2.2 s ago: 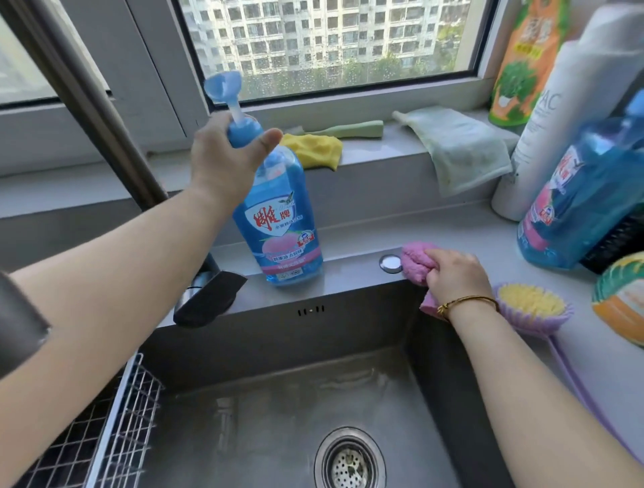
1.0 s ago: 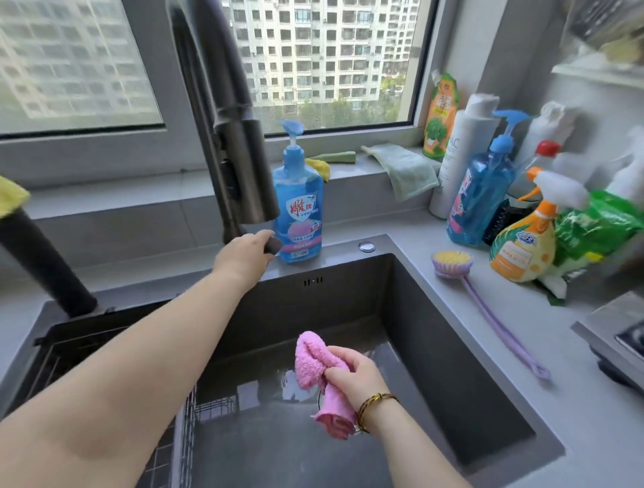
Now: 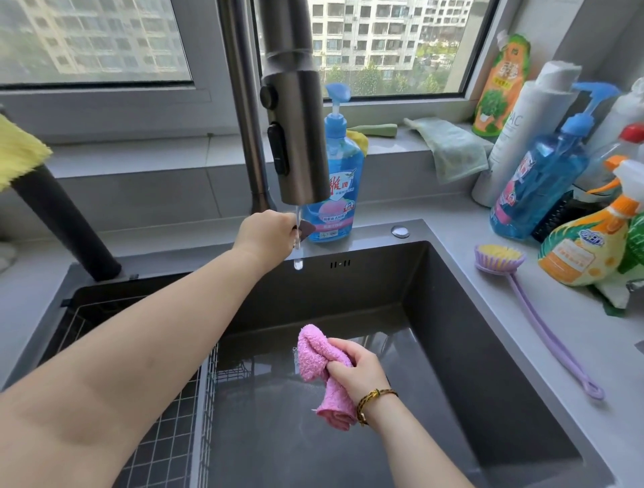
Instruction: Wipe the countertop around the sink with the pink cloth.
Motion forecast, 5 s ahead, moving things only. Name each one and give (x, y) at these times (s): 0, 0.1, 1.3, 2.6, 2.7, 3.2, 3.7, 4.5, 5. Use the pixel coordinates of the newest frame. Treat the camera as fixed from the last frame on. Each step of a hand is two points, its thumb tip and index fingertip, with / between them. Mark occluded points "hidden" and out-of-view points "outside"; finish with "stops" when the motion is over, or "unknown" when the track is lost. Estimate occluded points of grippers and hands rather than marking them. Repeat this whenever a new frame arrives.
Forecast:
pink cloth: (325, 373) (324, 373) (316, 381) (303, 356) (301, 362) (308, 398) (308, 365) (315, 360) (324, 360)
metal faucet lever handle: (301, 229) (301, 229) (297, 231) (284, 240) (284, 240) (284, 240) (284, 240) (284, 240) (303, 224)
left hand: (295, 224)/(293, 219) (294, 224)/(292, 219) (297, 221)/(295, 215) (271, 305)/(288, 318) (267, 301)/(288, 323) (291, 322)/(316, 341) (280, 343)/(290, 343) (287, 281)/(302, 288) (297, 222)/(306, 222)
right hand: (327, 361)/(320, 339) (328, 361)/(320, 337) (319, 365)/(310, 343) (329, 311)/(323, 313) (312, 312)/(312, 325) (306, 319)/(302, 341) (328, 312)/(317, 324) (318, 339)/(313, 328) (329, 337)/(323, 327)

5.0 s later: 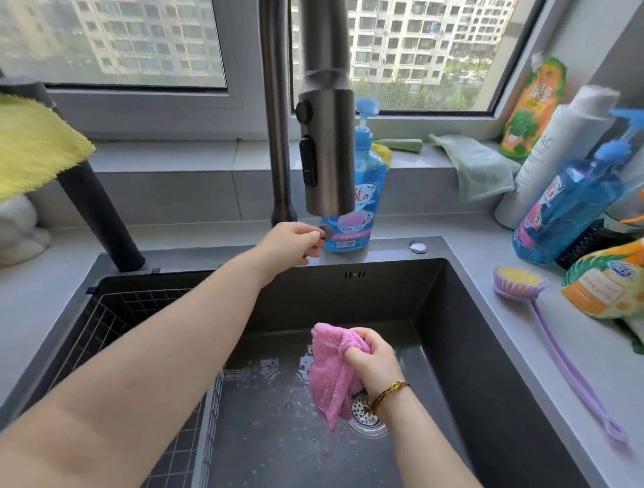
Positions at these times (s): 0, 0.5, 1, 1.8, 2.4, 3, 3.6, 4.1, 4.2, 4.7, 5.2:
pink cloth: (333, 371) (329, 362) (310, 383) (313, 398) (302, 410) (322, 395) (325, 390) (329, 378) (328, 379) (291, 386) (226, 379)
metal faucet lever handle: (322, 233) (304, 246) stops
left hand: (316, 231)/(325, 232) (344, 374)/(336, 363) (322, 334)/(308, 365) (308, 395)/(310, 376) (321, 362)/(341, 426) (317, 388)/(321, 374) (321, 388)/(319, 368) (352, 418)/(336, 358) (343, 398)/(329, 353) (289, 387)/(295, 363) (212, 367)/(211, 355)
right hand: (340, 349)/(335, 338) (355, 351)/(352, 320) (323, 326)/(328, 338) (311, 419)/(318, 411) (304, 349)/(311, 357) (322, 394)/(320, 401) (312, 407)/(323, 363) (333, 354)/(323, 352) (333, 354)/(321, 349) (308, 349)/(291, 356) (270, 345)/(276, 364)

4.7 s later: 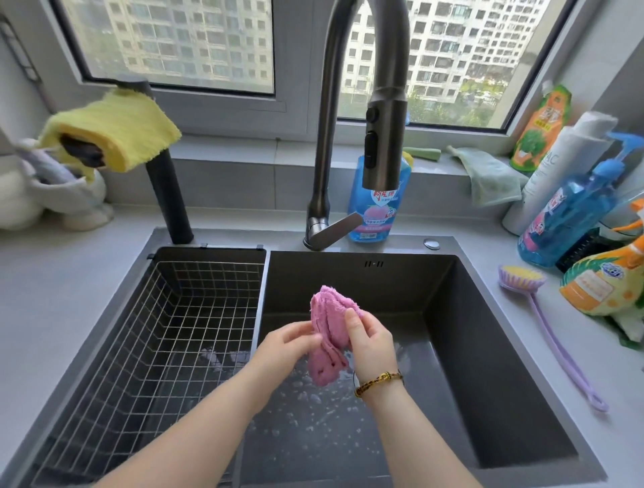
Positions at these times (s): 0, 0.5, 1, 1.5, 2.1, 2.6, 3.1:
pink cloth: (329, 332) (281, 319) (243, 311) (247, 311) (249, 308) (248, 247) (238, 223)
left hand: (326, 333)/(330, 317) (271, 308)/(271, 298) (237, 296)/(250, 293) (238, 292)/(246, 279) (219, 300)/(232, 280) (222, 230)/(229, 213) (229, 221)/(230, 206)
right hand: (344, 305)/(332, 306) (316, 297)/(320, 311) (246, 288)/(236, 300) (283, 257)/(260, 267) (271, 300)/(268, 294) (266, 246)/(270, 234) (241, 224)/(244, 204)

